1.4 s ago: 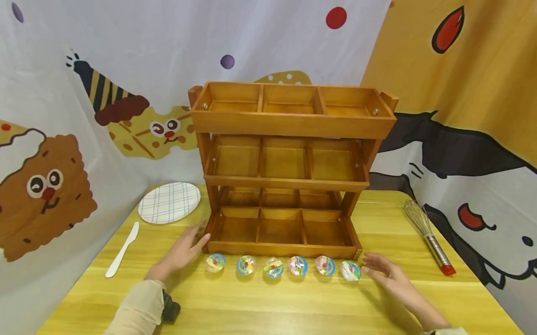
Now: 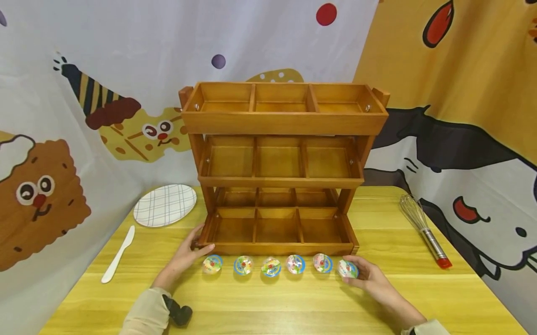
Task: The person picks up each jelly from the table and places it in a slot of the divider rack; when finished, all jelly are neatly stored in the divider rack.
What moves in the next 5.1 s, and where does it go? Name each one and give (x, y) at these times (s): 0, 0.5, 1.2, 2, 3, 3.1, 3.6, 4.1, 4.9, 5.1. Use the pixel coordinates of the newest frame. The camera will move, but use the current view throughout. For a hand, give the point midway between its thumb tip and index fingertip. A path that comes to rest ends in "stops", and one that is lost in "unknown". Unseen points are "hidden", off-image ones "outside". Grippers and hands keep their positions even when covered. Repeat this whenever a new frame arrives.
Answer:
white jelly cup: (347, 270) (344, 257) (268, 219) (224, 226) stops
right hand: (346, 271) (341, 257) (267, 220) (222, 228) (228, 219) (235, 221) (315, 265) (328, 262) (323, 265) (323, 266)

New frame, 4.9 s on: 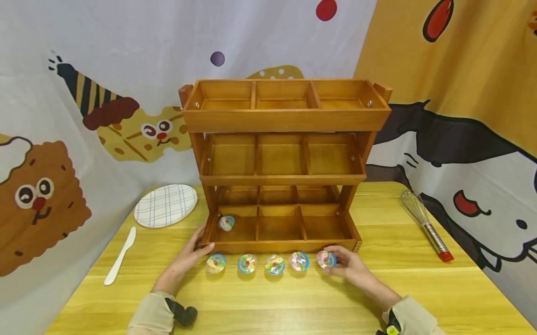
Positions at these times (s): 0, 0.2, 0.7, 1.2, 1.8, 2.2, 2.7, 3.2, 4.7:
pink jelly cup: (326, 260) (326, 261) (324, 260) (299, 239) (255, 223) (241, 229) (235, 232) (237, 232) (240, 232)
right hand: (326, 262) (326, 263) (324, 262) (300, 241) (255, 226) (238, 231) (236, 233) (241, 236) (298, 264)

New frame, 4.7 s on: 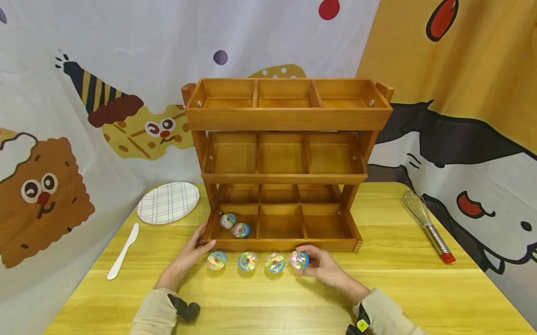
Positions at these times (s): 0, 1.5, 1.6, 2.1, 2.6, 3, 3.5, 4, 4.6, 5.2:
pink jelly cup: (299, 260) (290, 232) (286, 224) (274, 219) (270, 219) stops
right hand: (298, 263) (289, 233) (286, 226) (273, 221) (270, 221) (268, 218) (272, 218) (284, 229) (272, 266) (273, 266)

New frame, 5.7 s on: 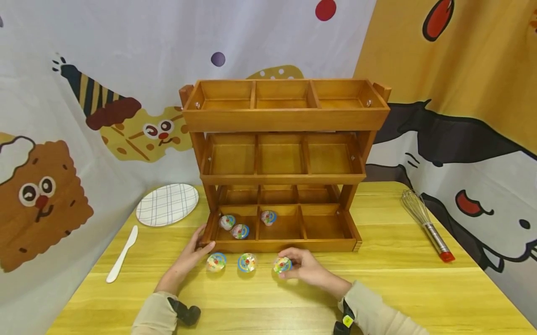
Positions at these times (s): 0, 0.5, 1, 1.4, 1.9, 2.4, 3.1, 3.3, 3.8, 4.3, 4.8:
yellow jelly cup: (282, 265) (304, 257) (307, 215) (287, 219) (278, 230) stops
right hand: (280, 267) (303, 258) (305, 218) (286, 220) (277, 232) (278, 232) (285, 235) (276, 252) (246, 262) (243, 266) (247, 271)

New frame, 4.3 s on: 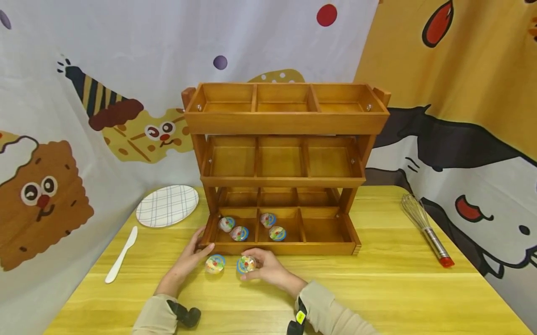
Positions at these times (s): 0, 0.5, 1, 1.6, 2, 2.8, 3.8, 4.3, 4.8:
yellow jelly cup: (246, 265) (249, 270) (290, 252) (321, 218) (311, 221) stops
right hand: (242, 268) (246, 273) (286, 255) (319, 221) (311, 224) (309, 222) (261, 251) (229, 265) (210, 265)

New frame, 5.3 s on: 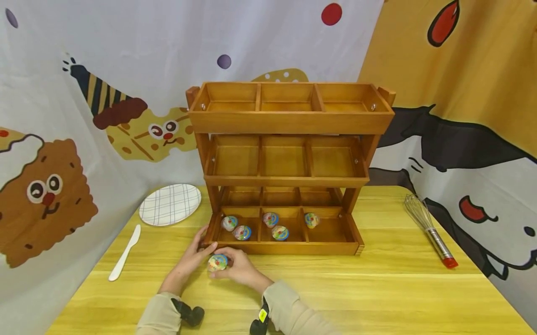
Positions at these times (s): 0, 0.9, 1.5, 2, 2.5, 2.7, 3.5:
yellow jelly cup: (218, 262) (243, 263) (328, 234) stops
right hand: (211, 265) (239, 266) (324, 236) (326, 230) (325, 231) (326, 232) (345, 246)

